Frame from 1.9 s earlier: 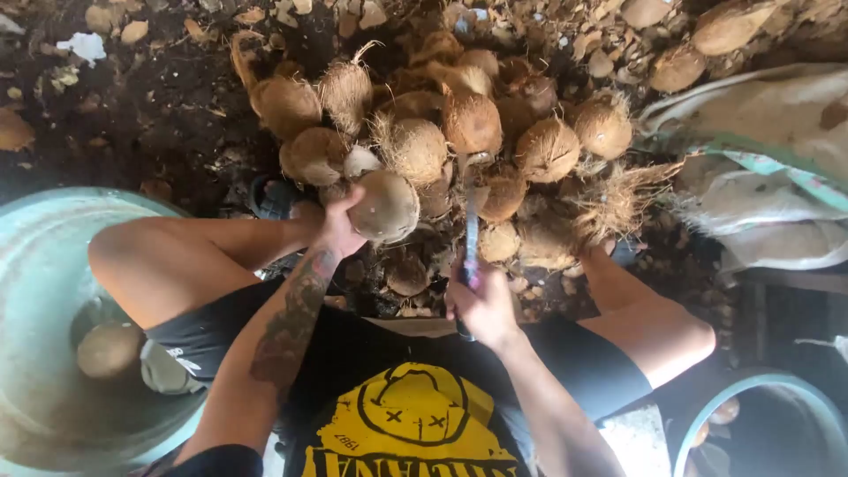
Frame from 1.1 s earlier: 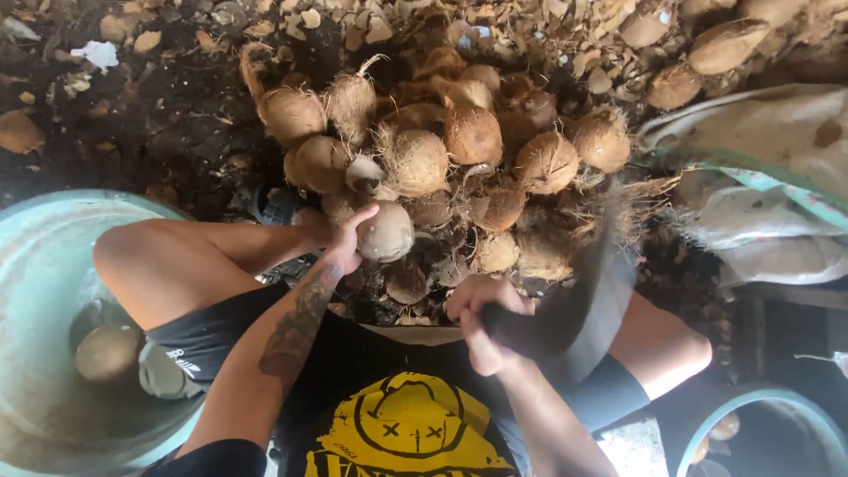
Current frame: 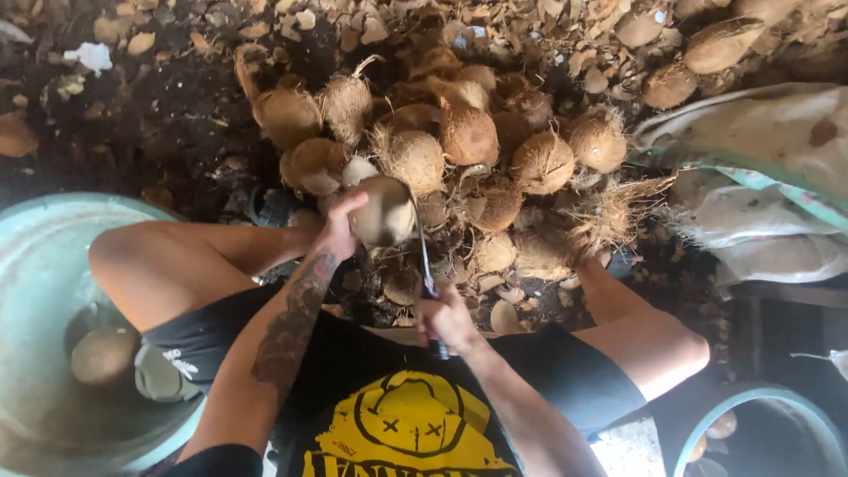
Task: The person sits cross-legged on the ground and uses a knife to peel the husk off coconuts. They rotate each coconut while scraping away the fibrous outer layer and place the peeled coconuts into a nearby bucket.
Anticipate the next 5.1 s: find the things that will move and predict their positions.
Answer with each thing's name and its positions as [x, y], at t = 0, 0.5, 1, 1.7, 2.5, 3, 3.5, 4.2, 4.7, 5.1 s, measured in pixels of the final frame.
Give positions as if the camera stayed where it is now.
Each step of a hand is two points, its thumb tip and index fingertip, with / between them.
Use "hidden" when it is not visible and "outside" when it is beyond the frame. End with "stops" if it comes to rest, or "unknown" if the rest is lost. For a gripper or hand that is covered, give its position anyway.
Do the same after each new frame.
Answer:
curved knife: [427, 265] [534, 243] [448, 265] [443, 262] [415, 282] [414, 273] [434, 261] [413, 254] [412, 242] [416, 236]
smooth peeled coconut: [382, 212] [368, 225] [368, 217] [379, 221] [372, 231] [379, 238] [380, 239] [396, 247] [392, 239] [397, 233]
left hand: [365, 204]/[381, 195] [350, 185]/[367, 184] [342, 178]/[372, 179] [356, 197]/[376, 191] [374, 196]/[378, 201] [383, 198]/[374, 202] [381, 201]/[382, 206] [407, 253]/[409, 218] [411, 247]/[403, 212] [418, 252]/[408, 214]
right hand: [418, 309]/[416, 313] [441, 286]/[457, 272] [437, 301]/[433, 305] [422, 300]/[428, 297] [433, 314]/[428, 291] [435, 311]/[434, 303] [431, 300]/[428, 295] [430, 290]/[423, 274] [423, 275]/[419, 272] [420, 266]/[421, 255]

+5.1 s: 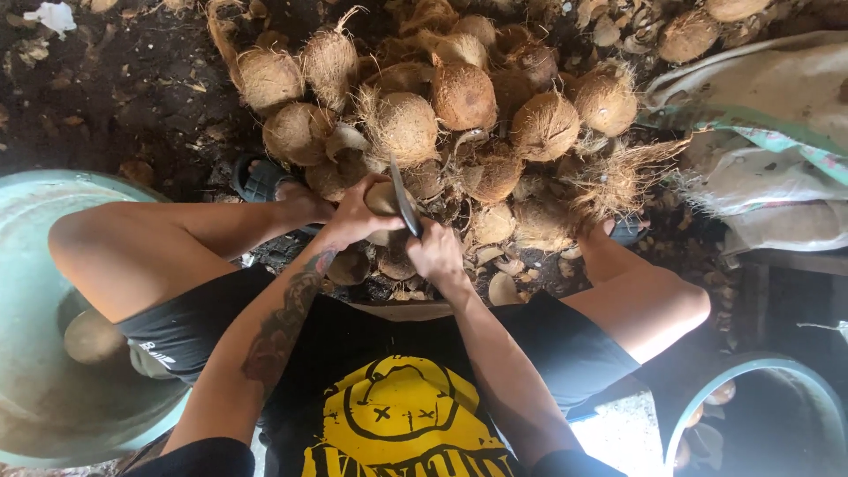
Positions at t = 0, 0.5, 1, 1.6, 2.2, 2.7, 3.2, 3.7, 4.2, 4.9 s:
curved knife: [407, 209] [491, 122] [492, 135] [494, 148] stops
smooth peeled coconut: [387, 205] [383, 214] [382, 199] [386, 207] [391, 189] [413, 204] [382, 201] [399, 211] [403, 198] [160, 164]
left hand: [409, 226]/[398, 184] [395, 231]/[393, 176] [361, 157]/[379, 167] [391, 190]/[389, 173] [356, 149]/[382, 144] [405, 223]/[419, 193] [372, 161]/[378, 167] [410, 195]/[412, 170] [419, 214]/[398, 165] [109, 161]/[108, 90]
right hand: [413, 240]/[414, 228] [482, 170]/[502, 143] [487, 146]/[498, 127] [377, 167]/[374, 181] [435, 161]/[401, 156] [457, 172]/[413, 172] [373, 202]/[394, 167] [425, 173]/[392, 176] [430, 173]/[406, 163] [160, 77]/[154, 64]

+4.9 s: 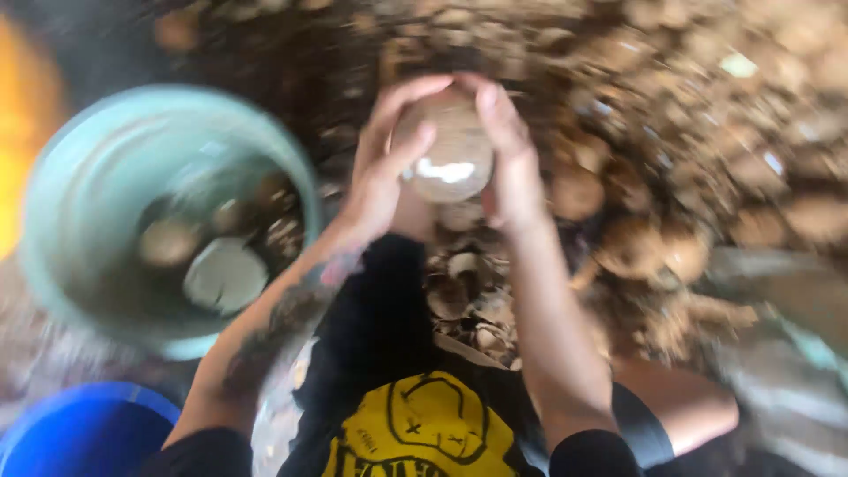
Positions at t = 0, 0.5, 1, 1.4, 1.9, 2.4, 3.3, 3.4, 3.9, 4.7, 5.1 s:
smooth peeled coconut: [444, 146] [186, 215] [174, 186] [190, 186] [186, 195] stops
hairy brown coconut: hidden hidden hidden hidden hidden hidden hidden hidden hidden [478, 255] [516, 241]
left hand: [432, 131]/[445, 87] [157, 188]/[188, 181] [209, 193]/[171, 169] [218, 192]/[185, 167] [195, 219]/[192, 214] [219, 124]/[215, 100] [440, 236]/[436, 219] [450, 226]/[448, 208] [438, 221]/[437, 205] [463, 281]/[477, 222] [528, 227]/[526, 191]
right hand: [485, 95]/[455, 80] [159, 149]/[151, 135] [302, 226]/[303, 225] [297, 221]/[301, 222] [296, 220]/[299, 223] [327, 68]/[299, 63] [494, 322]/[503, 313] [467, 320]/[466, 309] [446, 314]/[420, 296] [472, 250]/[481, 231] [568, 247]/[546, 236]

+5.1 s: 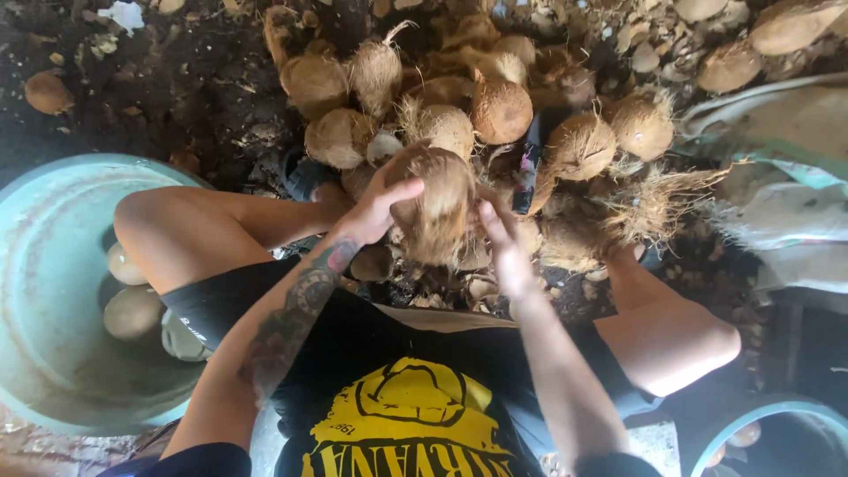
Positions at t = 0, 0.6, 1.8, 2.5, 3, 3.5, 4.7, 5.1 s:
curved knife: [529, 164] [529, 164] [453, 250] [484, 248] [476, 259] [528, 124] [530, 139] [530, 139]
hairy brown coconut: [432, 199] [414, 199] [395, 179] [381, 161] [382, 160] [398, 210] [411, 224] [416, 226]
tuft of husk fibre: hidden hidden hidden hidden hidden hidden [444, 201] [603, 140]
left hand: [431, 183]/[431, 138] [424, 189]/[399, 159] [407, 164]/[390, 137] [354, 140]/[363, 142] [345, 127]/[362, 129] [390, 155]/[413, 183] [406, 186]/[430, 184] [401, 196]/[418, 181]
right hand: [476, 189]/[468, 179] [455, 212]/[453, 209] [459, 289]/[456, 303] [482, 294]/[481, 304] [469, 287]/[467, 305] [511, 169]/[535, 157] [521, 131]/[467, 152] [672, 122]/[604, 138]

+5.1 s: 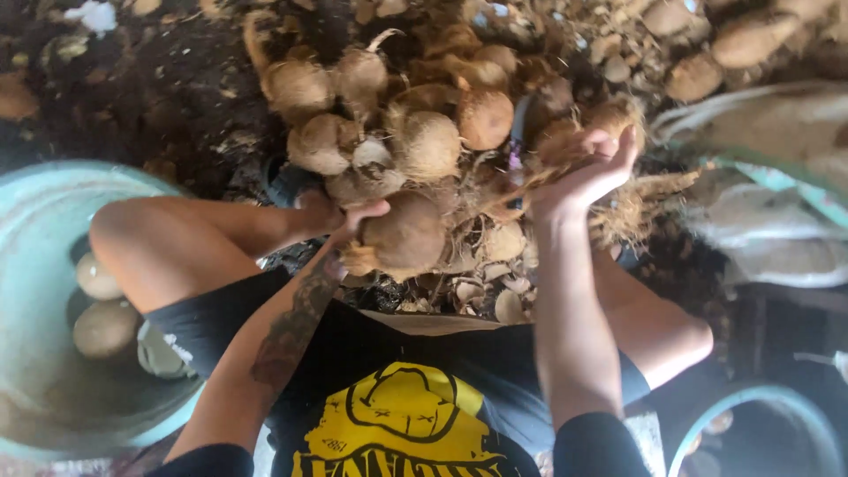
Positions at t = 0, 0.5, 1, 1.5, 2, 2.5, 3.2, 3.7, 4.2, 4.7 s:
hairy brown coconut: [403, 233] [390, 213] [410, 211] [406, 226] [425, 258] [412, 220] [416, 227] [411, 239] [408, 228] [410, 244]
tuft of husk fibre: [583, 148] [654, 184] [649, 190] stops
left hand: [388, 204]/[404, 189] [379, 183]/[396, 195] [412, 156]/[435, 174] [401, 189]/[436, 202] [416, 265]/[442, 223] [406, 190]/[404, 193] [412, 241]/[399, 203] [401, 229]/[418, 193] [407, 227]/[401, 182] [424, 268]/[427, 216]
right hand: [645, 131]/[584, 146] [615, 191]/[609, 194] [422, 208]/[413, 190] [515, 176]/[468, 220] [588, 184]/[535, 204] [443, 237]/[460, 219] [491, 211]/[489, 204] [481, 212]/[483, 216] [448, 227]/[450, 229] [420, 243]/[426, 236]

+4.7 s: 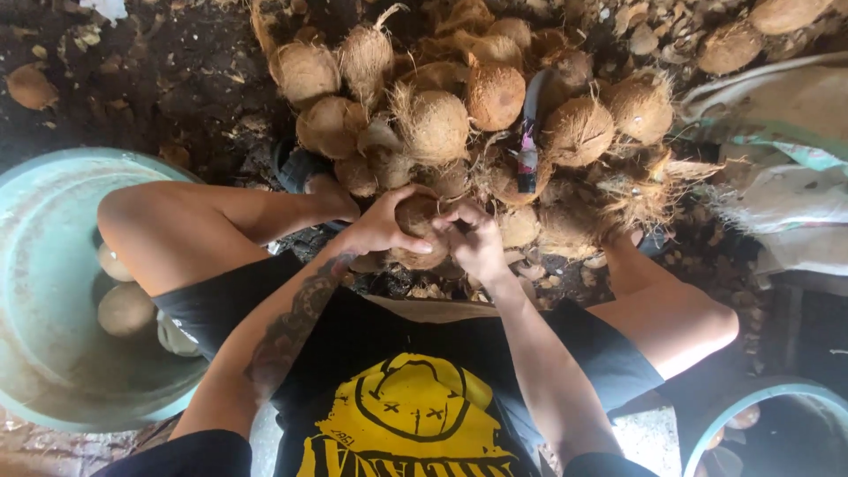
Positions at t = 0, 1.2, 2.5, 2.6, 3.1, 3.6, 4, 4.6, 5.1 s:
hairy brown coconut: [419, 228] [434, 241] [425, 219] stops
left hand: [433, 253]/[437, 199] [424, 284]/[441, 197] [424, 240]/[438, 181] [423, 244]/[439, 180] [433, 257]/[434, 181] [436, 259]/[428, 182] [436, 258]/[429, 188] [432, 254]/[424, 179] [436, 251]/[421, 178]
right hand: [429, 227]/[436, 219] [459, 207]/[452, 205] [520, 173]/[508, 178] [494, 188]/[489, 189] [464, 203]/[465, 196] [477, 194]/[476, 197] [417, 216]/[416, 218] [464, 200]/[463, 205] [478, 190]/[475, 193]

